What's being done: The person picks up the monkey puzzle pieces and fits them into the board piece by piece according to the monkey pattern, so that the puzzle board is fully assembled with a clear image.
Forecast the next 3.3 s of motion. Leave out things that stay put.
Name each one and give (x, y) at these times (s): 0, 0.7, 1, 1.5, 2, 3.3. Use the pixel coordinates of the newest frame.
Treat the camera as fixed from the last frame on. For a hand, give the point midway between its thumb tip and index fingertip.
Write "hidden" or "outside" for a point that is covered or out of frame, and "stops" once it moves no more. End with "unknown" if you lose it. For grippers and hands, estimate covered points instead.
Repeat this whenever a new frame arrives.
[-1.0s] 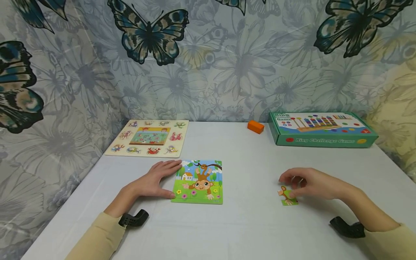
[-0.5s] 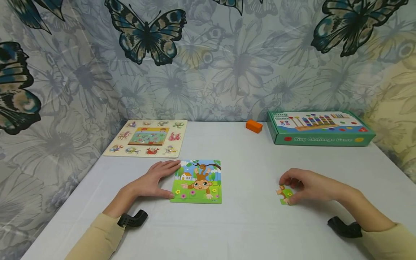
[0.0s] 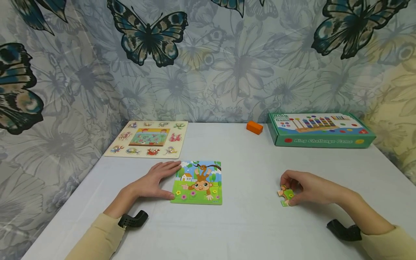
green monkey puzzle piece: (287, 196) (285, 194) (273, 191) (245, 185) (225, 179) hidden
right hand: (290, 195) (289, 189) (278, 186) (252, 179) (231, 174) unknown

